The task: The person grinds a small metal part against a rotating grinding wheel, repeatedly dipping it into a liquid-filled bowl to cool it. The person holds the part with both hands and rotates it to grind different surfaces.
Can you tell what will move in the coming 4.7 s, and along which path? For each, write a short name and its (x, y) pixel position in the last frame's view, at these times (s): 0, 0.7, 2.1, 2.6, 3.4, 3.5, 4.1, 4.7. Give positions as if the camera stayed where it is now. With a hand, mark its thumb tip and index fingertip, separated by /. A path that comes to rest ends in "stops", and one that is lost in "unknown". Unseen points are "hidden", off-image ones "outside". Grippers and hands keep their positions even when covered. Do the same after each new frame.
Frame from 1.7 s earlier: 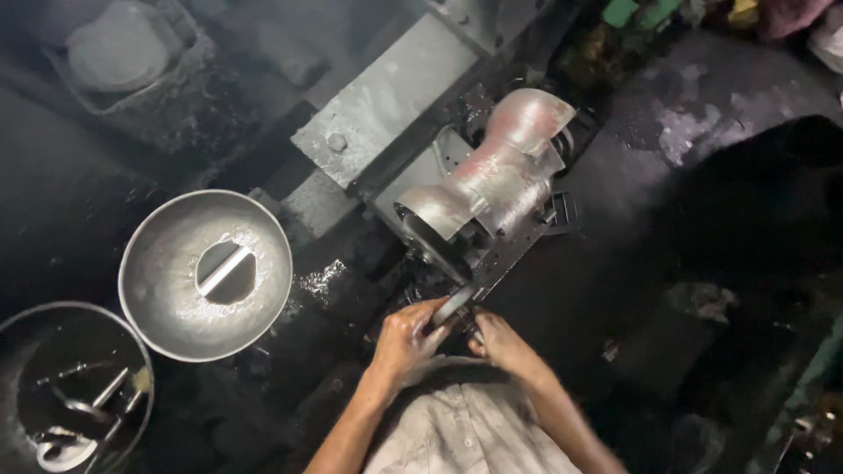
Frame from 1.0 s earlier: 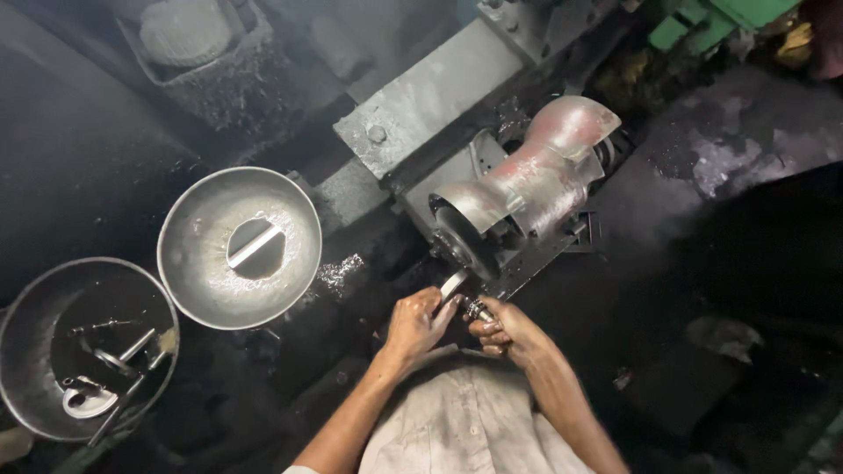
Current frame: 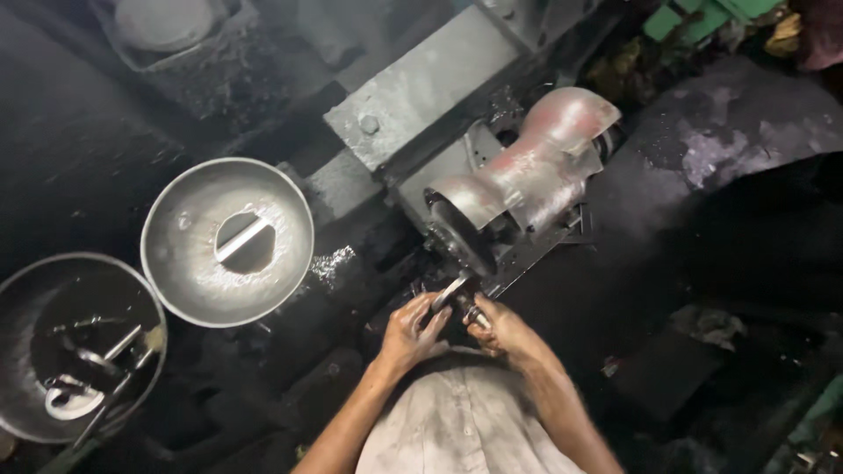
left hand: (449, 314)/(445, 296) (461, 291)/(442, 297) (462, 288)/(448, 288) (467, 311)/(465, 292) (465, 294)/(453, 297) (470, 294)/(455, 297) (456, 326)/(452, 301) (456, 294)/(443, 292)
right hand: (480, 296)/(467, 325) (484, 290)/(474, 314) (483, 292)/(471, 318) (487, 301)/(476, 321) (484, 295)/(487, 317) (485, 296)/(487, 317) (483, 309)/(473, 332) (480, 290)/(466, 316)

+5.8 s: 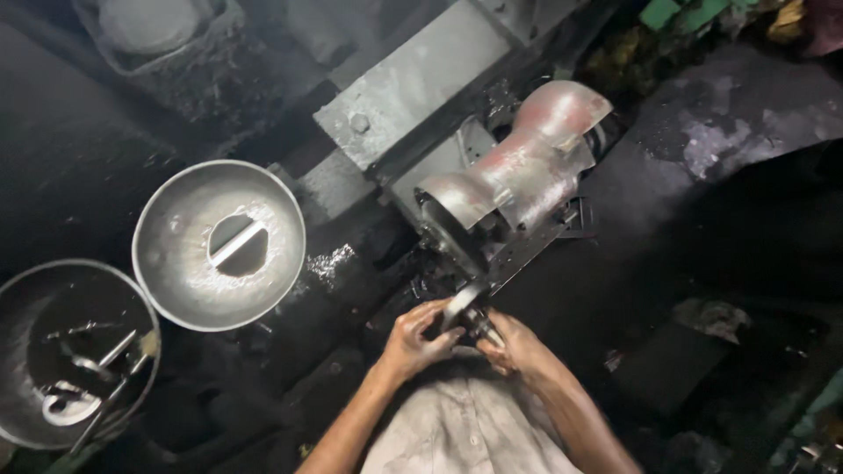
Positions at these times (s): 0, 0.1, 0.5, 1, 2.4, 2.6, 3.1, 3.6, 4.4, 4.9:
steel disc with shaft (crankshaft half): (470, 308) (459, 303) (452, 288) (468, 297) (481, 290) (473, 294) (447, 287) (470, 292) (452, 287) (466, 292)
left hand: (460, 328)/(454, 302) (450, 319)/(447, 299) (442, 296)/(442, 288) (471, 284)/(444, 296) (474, 299)/(467, 292) (462, 311)/(459, 294) (438, 302)/(435, 294) (467, 290)/(455, 291) (441, 301)/(438, 290) (464, 288)/(455, 285)
right hand: (493, 308)/(481, 334) (481, 302)/(466, 328) (473, 288)/(460, 312) (481, 296)/(471, 321) (501, 294)/(489, 319) (486, 304)/(478, 323) (472, 287)/(457, 312) (489, 291)/(474, 311) (475, 289)/(462, 311) (487, 292)/(475, 313)

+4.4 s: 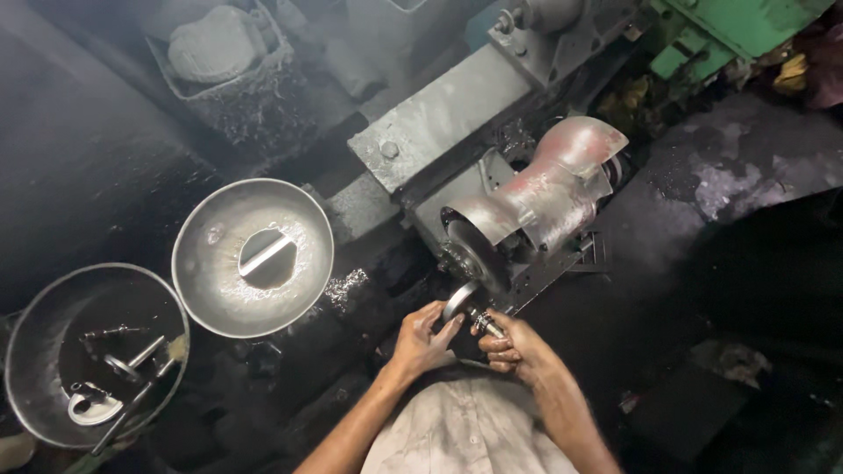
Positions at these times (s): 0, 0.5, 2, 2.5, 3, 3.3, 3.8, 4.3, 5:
steel disc with shaft (crankshaft half): (470, 308) (483, 313) (498, 318) (472, 317) (480, 312) (490, 316) (468, 314) (480, 309) (471, 318)
left hand: (460, 320)/(457, 309) (484, 308)/(474, 305) (484, 335)/(487, 309) (465, 321)/(464, 300) (477, 311)/(464, 315) (487, 316)/(478, 310) (459, 324)/(457, 307) (475, 312)/(468, 309) (458, 336)/(456, 315)
right hand: (492, 312)/(479, 333) (504, 316)/(491, 335) (512, 321)/(500, 345) (494, 308)/(480, 335) (501, 310)/(489, 335) (513, 317)/(499, 338) (492, 315)/(477, 338) (500, 309)/(487, 332) (492, 317)/(479, 342)

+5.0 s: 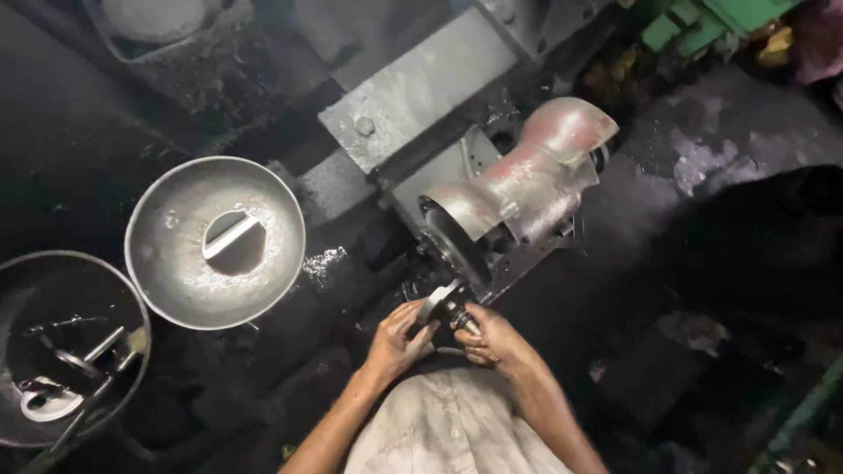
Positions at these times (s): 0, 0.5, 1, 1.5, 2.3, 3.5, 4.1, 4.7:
steel disc with shaft (crankshaft half): (450, 305) (456, 297) (477, 303) (457, 298) (453, 298) (456, 300) (462, 306) (464, 298)
left hand: (437, 325)/(435, 303) (450, 304)/(442, 298) (472, 310)/(457, 304) (446, 306)/(439, 303) (448, 304)/(437, 305) (451, 318)/(447, 308) (459, 326)/(450, 316) (458, 288)/(446, 288)
right hand: (472, 303)/(458, 328) (478, 297)/(464, 322) (493, 304)/(484, 325) (477, 294)/(464, 321) (478, 297)/(468, 321) (484, 301)/(474, 325) (492, 296)/(494, 307) (487, 298)/(478, 317)

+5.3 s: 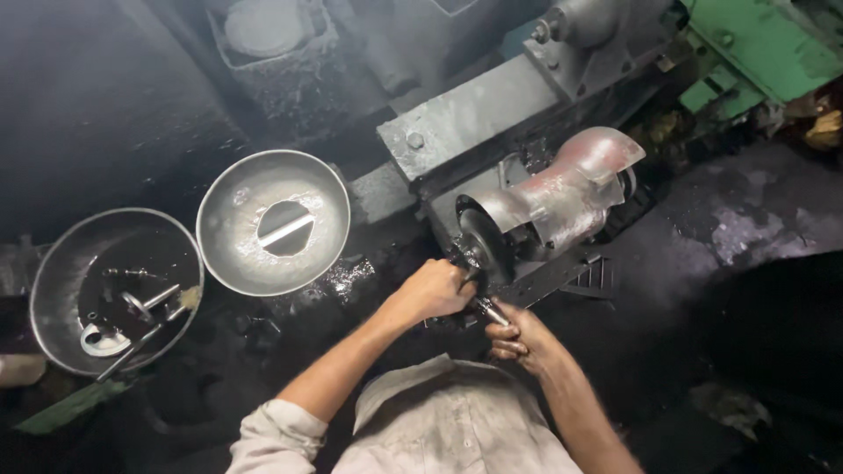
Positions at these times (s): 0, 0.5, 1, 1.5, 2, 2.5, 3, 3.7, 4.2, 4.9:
steel disc with shaft (crankshaft half): (477, 292) (474, 303) (476, 306) (484, 300) (506, 333) (495, 293) (492, 293) stops
left hand: (472, 285)/(461, 285) (465, 300)/(458, 295) (463, 320)/(461, 303) (480, 285)/(462, 288) (484, 328)/(489, 321) (475, 282)/(485, 286) (474, 276)/(483, 273) (474, 286)/(481, 283) (473, 287)/(481, 282) (471, 282)/(489, 290)
right hand: (496, 300)/(488, 316) (498, 306)/(484, 319) (499, 303)/(485, 321) (503, 307)/(487, 316) (514, 329)/(513, 321) (502, 301)/(499, 294) (500, 299)/(500, 287) (495, 306)/(498, 293) (493, 305)/(492, 296) (501, 306)/(502, 295)

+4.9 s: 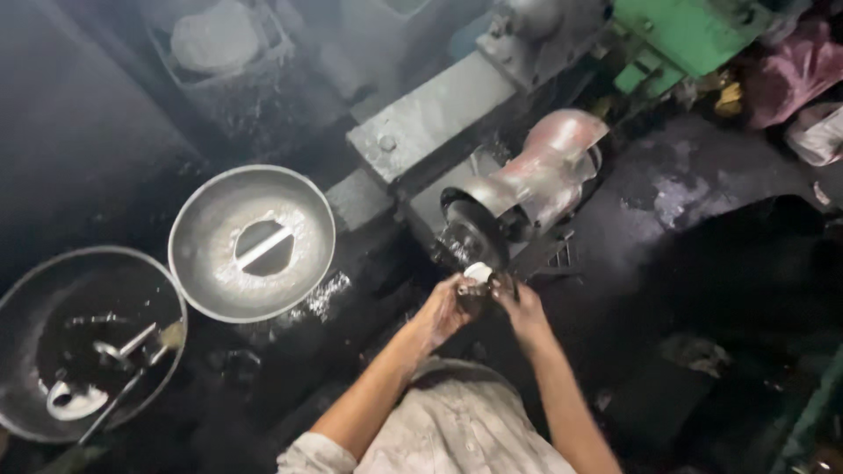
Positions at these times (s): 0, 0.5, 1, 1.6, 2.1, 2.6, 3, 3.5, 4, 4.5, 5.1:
steel disc with shaft (crankshaft half): (482, 282) (482, 279) (505, 290) (495, 283) (482, 280) (481, 290) (484, 265) (476, 285) (484, 285) (501, 283) (480, 286)
left hand: (465, 273)/(484, 278) (466, 272)/(478, 273) (489, 290)/(492, 281) (484, 290)/(486, 280) (459, 268)/(472, 274) (458, 267)/(470, 271) (460, 273)/(471, 277) (463, 288)/(472, 289) (463, 266)/(489, 271) (476, 280)/(495, 288) (465, 282)/(480, 296)
right hand: (497, 292)/(495, 281) (498, 288)/(495, 279) (516, 290)/(513, 281) (503, 296)/(500, 279) (494, 285)/(494, 263) (492, 288)/(493, 271) (493, 291)/(491, 274) (490, 295)/(488, 282) (497, 293)/(497, 266) (507, 300)/(503, 267) (490, 306)/(492, 279)

